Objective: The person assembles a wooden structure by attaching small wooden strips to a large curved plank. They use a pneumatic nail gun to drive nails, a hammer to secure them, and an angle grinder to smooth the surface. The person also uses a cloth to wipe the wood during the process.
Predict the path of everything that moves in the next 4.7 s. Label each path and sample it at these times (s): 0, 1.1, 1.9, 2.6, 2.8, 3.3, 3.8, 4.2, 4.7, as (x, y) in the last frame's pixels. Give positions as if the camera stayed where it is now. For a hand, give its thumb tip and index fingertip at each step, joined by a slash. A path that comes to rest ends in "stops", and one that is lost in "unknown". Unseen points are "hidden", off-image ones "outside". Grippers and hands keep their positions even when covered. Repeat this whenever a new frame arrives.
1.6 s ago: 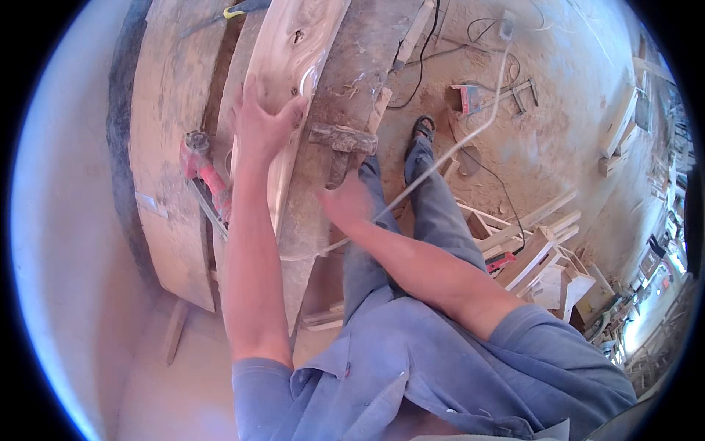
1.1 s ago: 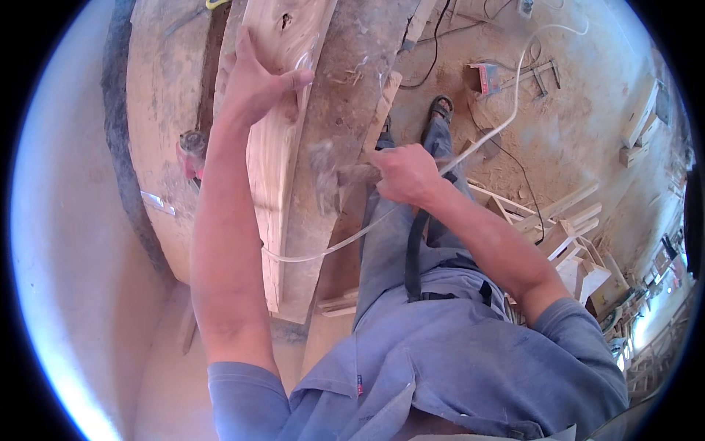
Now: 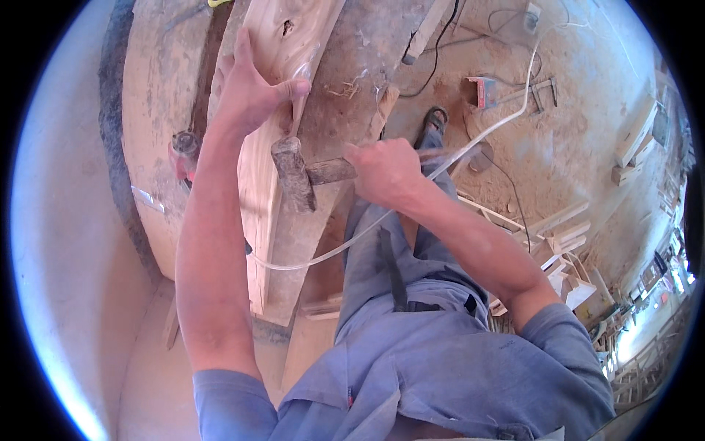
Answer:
sledge hammer with wooden handle: (314, 173) (324, 166) (353, 161) stops
red pneumatic nail gun: (184, 158) (194, 173) (394, 144) (368, 126) (366, 124) (364, 127) (360, 143) (355, 139) (361, 136)
left hand: (310, 87)/(238, 34) (215, 185)/(178, 177) (360, 208)/(333, 161) (298, 115)/(213, 84) (300, 116)/(210, 84) unknown
right hand: (365, 176)/(359, 162) (351, 197)/(358, 177) (379, 160)/(381, 156) (371, 138)/(358, 118) (370, 137)/(356, 119) (371, 138)/(354, 122) (370, 155)/(356, 139) (366, 151)/(351, 136) (374, 150)/(359, 134)

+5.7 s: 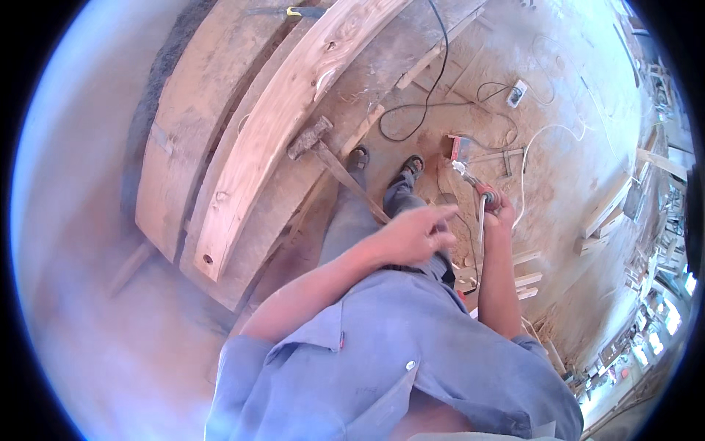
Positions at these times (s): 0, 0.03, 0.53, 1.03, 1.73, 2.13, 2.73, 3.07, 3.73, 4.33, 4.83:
sledge hammer with wooden handle: (328, 158) (328, 158) (328, 158) (328, 158) (327, 151) (330, 172) (200, 96) stops
red pneumatic nail gun: (476, 185) (477, 184) (464, 135) (494, 150) stops
angle grinder with orange disc: hidden hidden outside outside outside outside outside outside (383, 56) (369, 109) (359, 113)
left hand: (448, 239)/(452, 205) (443, 234)/(445, 202) (347, 218)/(339, 205) (305, 233)/(295, 224) (361, 161)/(362, 164) (376, 178)/(371, 182) (222, 81)/(227, 80) (306, 27)/(318, 32) (398, 69)/(422, 77) (370, 110)/(406, 114) (362, 126)/(392, 120)
right hand: (498, 190)/(493, 185) (498, 188)/(491, 183) (521, 145)/(518, 145) (557, 204)/(558, 205) (532, 203)/(535, 191) (465, 18)/(463, 9) outside outside (437, 123)/(415, 119) (412, 165)/(395, 162) (403, 175)/(396, 152)

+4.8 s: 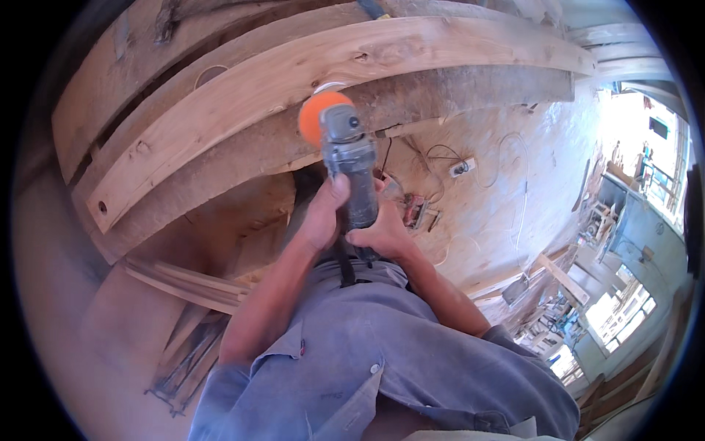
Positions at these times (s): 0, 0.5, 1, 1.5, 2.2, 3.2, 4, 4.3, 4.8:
angle grinder with orange disc: (350, 160) (345, 144) (327, 147) (346, 139) (344, 141) (351, 138) (334, 144) stops
left hand: (342, 172)/(369, 174) (371, 169)/(372, 168) (368, 170)/(368, 168) (371, 168)/(370, 167) (370, 171)/(366, 168) (379, 166)/(374, 162) (370, 166)/(367, 163) stops
right hand: (350, 232)/(351, 200) (344, 213)/(351, 183) (340, 213)/(350, 176) (342, 208)/(351, 173) (338, 210)/(348, 170) (349, 208)/(358, 180) (344, 213)/(354, 182) stops

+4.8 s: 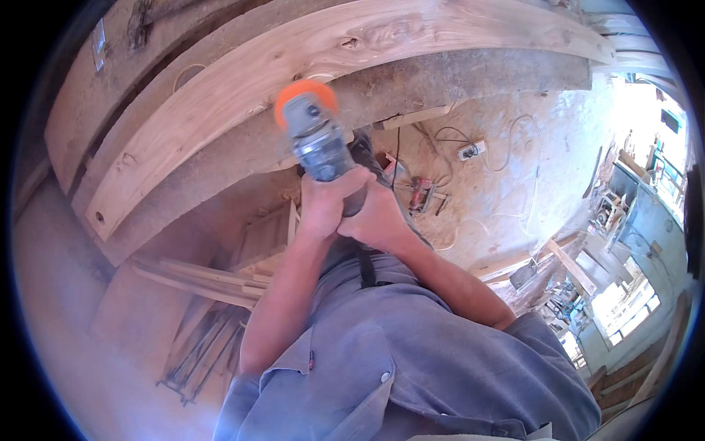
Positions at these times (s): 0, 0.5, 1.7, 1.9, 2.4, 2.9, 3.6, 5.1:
angle grinder with orange disc: (321, 148) (338, 142) (328, 142) (313, 148) (338, 133) (344, 132) (342, 133) (320, 144)
left hand: (363, 173)/(357, 163) (371, 171)/(365, 163) (365, 170)/(361, 162) (359, 172)/(354, 164) (378, 164)/(373, 162) (383, 164)/(375, 160) (377, 164)/(370, 160) (362, 169)/(359, 163)

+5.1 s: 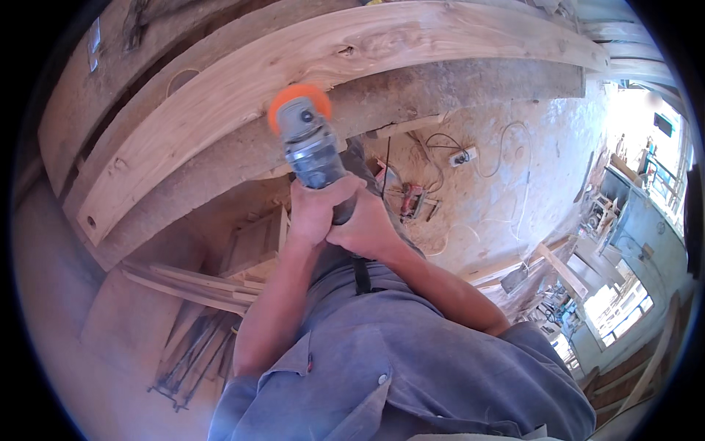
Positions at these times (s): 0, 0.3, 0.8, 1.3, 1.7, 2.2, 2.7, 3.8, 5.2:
angle grinder with orange disc: (313, 154) (339, 144) (371, 125) (348, 124) (333, 123) (326, 129) (404, 127) outside hidden
left hand: (355, 179)/(352, 173) (366, 177)/(362, 171) (393, 161)/(390, 159) (381, 159)/(376, 156) (376, 157)/(368, 153) (366, 157)/(359, 156) (394, 129)/(415, 142) (205, 75)/(197, 71) (295, 123)/(315, 107)
right hand: (325, 225)/(336, 190) (332, 221)/(348, 182) (353, 206)/(363, 181) (345, 204)/(354, 175) (338, 204)/(352, 172) (334, 202)/(346, 175) (388, 204)/(383, 177) (415, 21)/outside outside

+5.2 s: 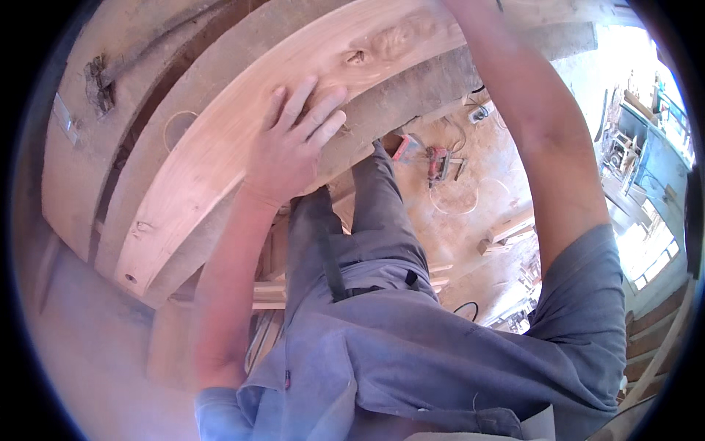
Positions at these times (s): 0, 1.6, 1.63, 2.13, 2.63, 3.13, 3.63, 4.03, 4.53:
sledge hammer with wooden handle: (127, 61) (127, 61) (123, 59) (171, 41) (387, 190) (326, 184) (348, 202) (330, 180) (332, 187)
left hand: (317, 140)/(334, 119) (319, 128)/(285, 76) (319, 128)/(285, 76) (315, 115)/(282, 66) (296, 126)/(275, 69) stops
right hand: outside (224, 20)/(200, 9) (216, 22)/(194, 13) (326, 81)/(342, 59) (381, 153)/(376, 162) (333, 154)/(327, 159) (354, 173)/(349, 177) (329, 151)/(325, 160) (328, 151)/(325, 157)

